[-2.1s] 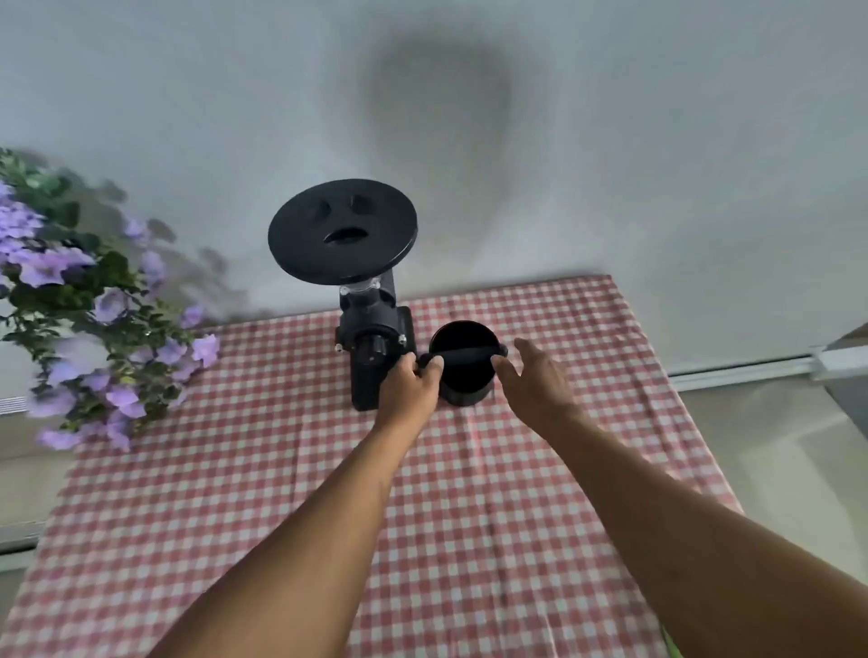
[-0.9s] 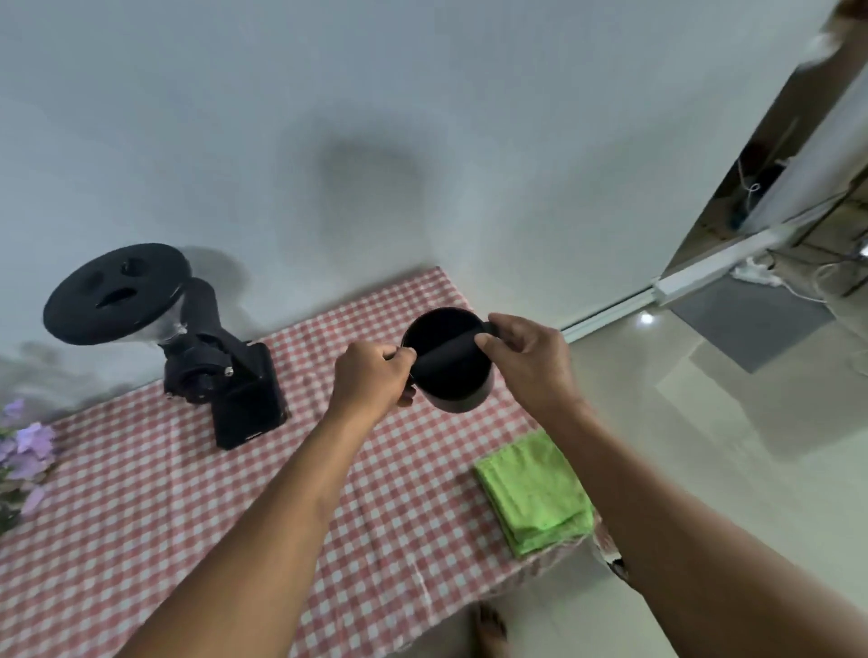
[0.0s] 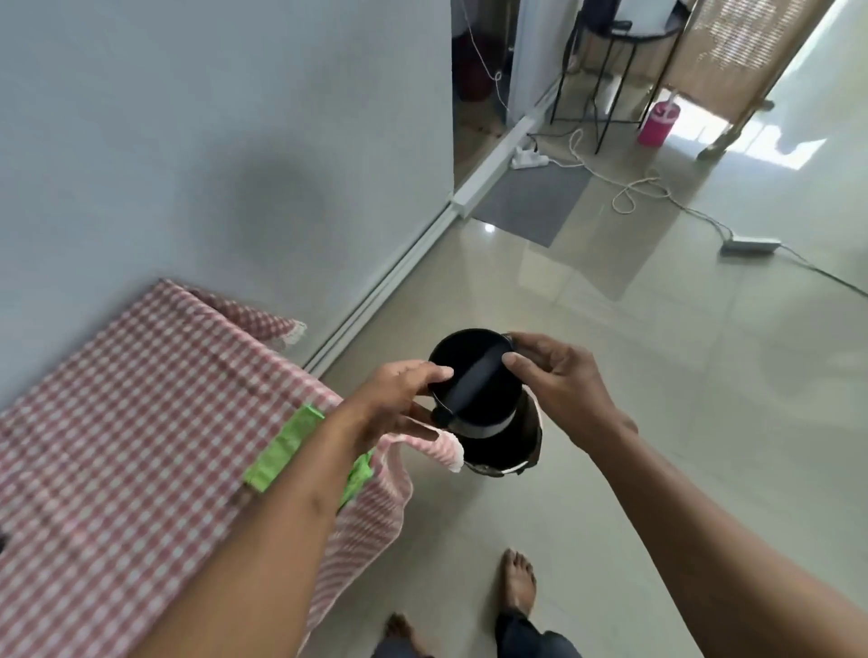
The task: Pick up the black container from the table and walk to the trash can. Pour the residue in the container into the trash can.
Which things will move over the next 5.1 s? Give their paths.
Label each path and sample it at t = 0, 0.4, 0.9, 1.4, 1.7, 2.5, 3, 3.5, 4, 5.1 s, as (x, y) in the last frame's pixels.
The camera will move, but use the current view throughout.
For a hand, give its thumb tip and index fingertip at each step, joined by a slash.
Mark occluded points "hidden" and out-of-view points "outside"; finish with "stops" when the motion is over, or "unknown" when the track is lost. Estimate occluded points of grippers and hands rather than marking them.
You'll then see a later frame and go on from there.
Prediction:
black container with crossbar: (475, 380) (509, 389) (503, 405) (483, 410) (480, 414) (489, 409) (491, 408) (492, 406) (498, 410) (504, 407)
left hand: (451, 376)/(454, 390) (494, 380)/(492, 389) (493, 404)/(494, 411) (481, 416)/(477, 417) (479, 419)/(473, 420) (505, 423)/(468, 401) (507, 426)/(470, 398) (502, 428)/(468, 398) (503, 433)/(472, 401) (506, 435)/(489, 398)
right hand: (510, 360)/(503, 342) (535, 368)/(529, 357) (527, 400)/(525, 399) (540, 433)/(541, 436) (541, 444)/(536, 443) (547, 430)/(546, 431) stops

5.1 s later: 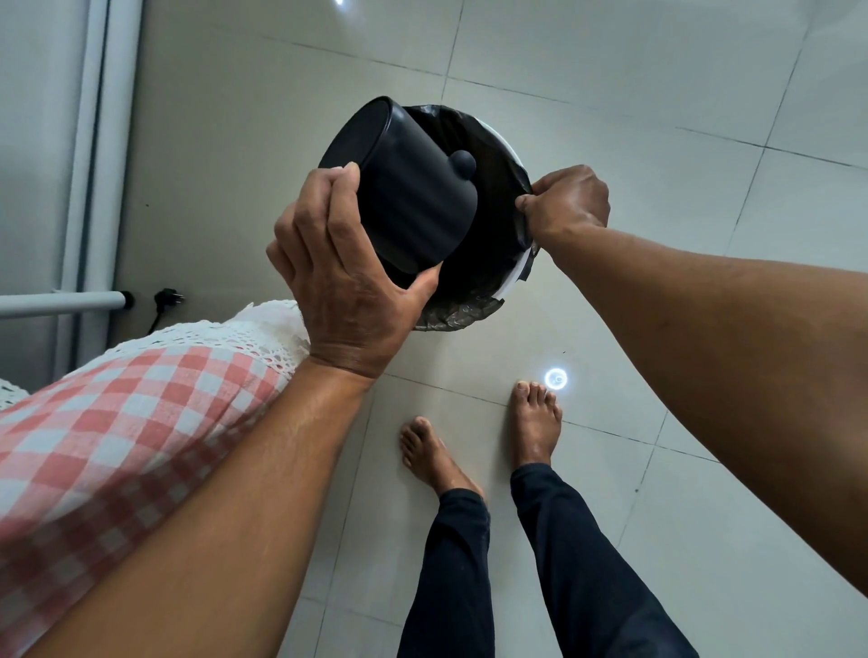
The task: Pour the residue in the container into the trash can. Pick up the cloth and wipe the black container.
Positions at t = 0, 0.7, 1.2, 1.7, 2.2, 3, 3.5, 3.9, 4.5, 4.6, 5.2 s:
black container with crossbar: (400, 186) (394, 201) (358, 207) (53, 181) hidden hidden hidden hidden hidden hidden hidden
left hand: (431, 256)/(339, 177) (426, 255)/(323, 194) (381, 203)/(349, 230) outside/(132, 264) unknown
right hand: (530, 204)/(530, 203) (526, 204)/(528, 202) (494, 186)/(495, 189) (345, 85)/(326, 49) unknown

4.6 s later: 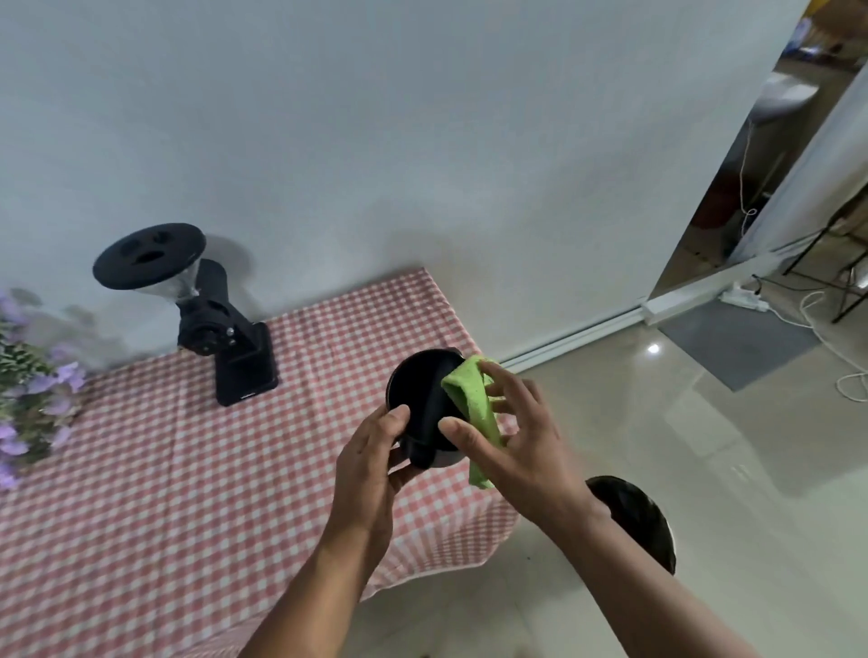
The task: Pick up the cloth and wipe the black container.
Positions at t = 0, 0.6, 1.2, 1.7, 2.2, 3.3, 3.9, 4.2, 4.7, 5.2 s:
black container with crossbar: (429, 407) (421, 395) (444, 395) (439, 378) (432, 411) (379, 361) (382, 349) (389, 348) (384, 353) (382, 360)
green cloth: (476, 408) (529, 395) (485, 345) (488, 378) (450, 341) (445, 395) (425, 337) (432, 356) (431, 363) (417, 391)
left hand: (400, 410)/(419, 400) (382, 396)/(404, 390) (406, 390)/(424, 389) (418, 373)/(429, 377) (409, 379)/(430, 385) (349, 356)/(368, 361) (360, 341)/(369, 348) (364, 342)/(369, 342) (355, 339)/(364, 351) (353, 347)/(361, 354)
right hand: (446, 424)/(474, 368) (563, 366)/(534, 382) (477, 385)/(469, 341) (480, 413)/(473, 368) (439, 394)/(424, 352) (424, 353)/(416, 337) (431, 381)/(415, 348) (442, 385)/(407, 367) (413, 382)/(393, 362) (406, 401)/(385, 394)

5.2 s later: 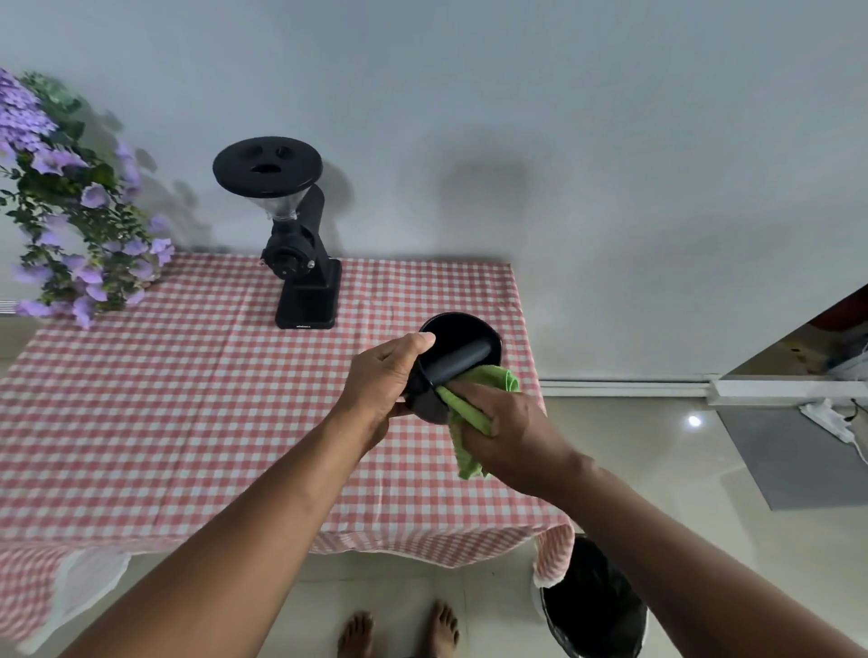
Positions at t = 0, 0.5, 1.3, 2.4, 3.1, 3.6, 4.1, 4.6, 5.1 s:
black container with crossbar: (453, 365) (442, 377) (449, 374) (449, 303) (451, 300) (468, 315) (489, 332) (492, 316) (457, 307)
green cloth: (476, 411) (501, 400) (474, 317) (500, 309) (507, 322) (522, 331) (546, 310) (540, 324) (500, 332)
left hand: (431, 341)/(435, 350) (416, 351)/(427, 365) (416, 348)/(431, 357) (426, 298)/(433, 307) (420, 280)/(432, 293) (430, 278)/(439, 303) (447, 310)/(441, 320) (459, 325)/(449, 329) (428, 319)/(427, 331)
right hand: (464, 419)/(445, 402) (519, 379)/(493, 365) (475, 342)/(462, 305) (492, 342)/(491, 304) (505, 323)/(495, 296) (521, 327)/(510, 304) (546, 325)/(533, 309) (541, 330)/(536, 306) (485, 366)/(492, 326)

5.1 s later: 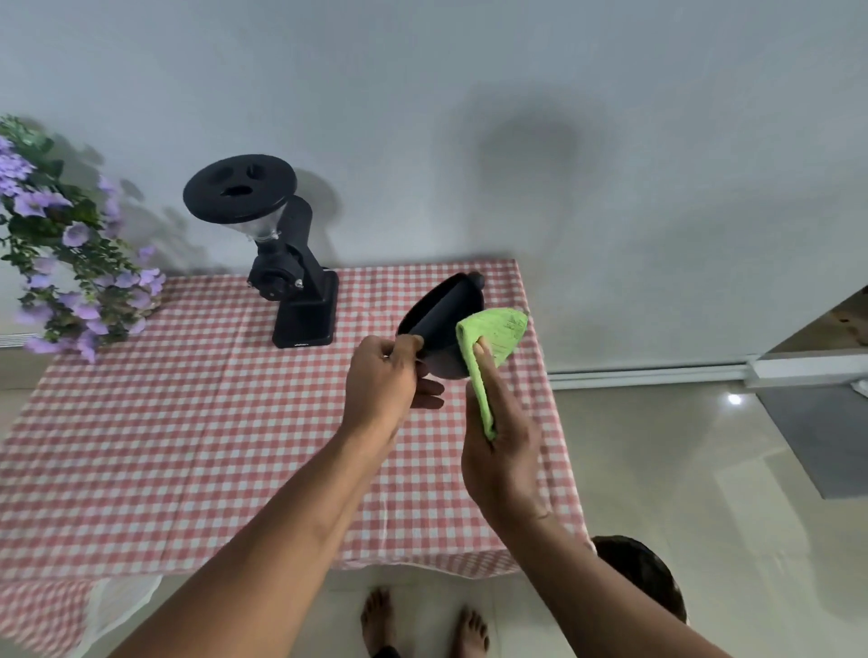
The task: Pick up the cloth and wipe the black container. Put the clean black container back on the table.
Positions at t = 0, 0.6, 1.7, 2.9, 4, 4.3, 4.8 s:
black container with crossbar: (443, 324) (432, 340) (443, 369) (426, 427) (402, 403) (365, 384) (275, 374)
green cloth: (488, 353) (477, 369) (494, 405) (513, 480) stops
left hand: (412, 341)/(414, 352) (403, 366)/(404, 379) (402, 371)/(414, 350) (385, 421)/(401, 410) (343, 369)/(352, 355) (309, 402)/(317, 393) (221, 381)/(230, 371)
right hand: (474, 391)/(479, 346) (484, 363)/(473, 337) (513, 392)/(500, 379) (534, 474)/(549, 457) (440, 384)/(437, 368) (405, 371)/(402, 355) (323, 357)/(313, 358)

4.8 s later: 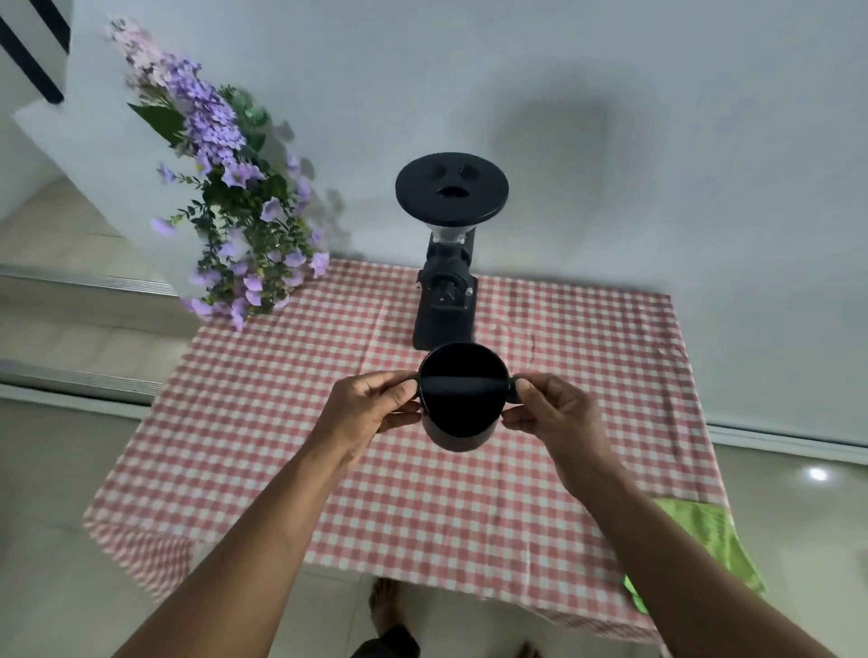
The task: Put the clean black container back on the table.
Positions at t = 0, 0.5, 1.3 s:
black container with crossbar: (464, 393) (435, 365) (434, 359)
left hand: (408, 390)/(415, 380) (395, 365)/(399, 358) (397, 358)/(396, 353)
right hand: (520, 386)/(506, 384) (477, 370)/(468, 367) (473, 357)/(467, 356)

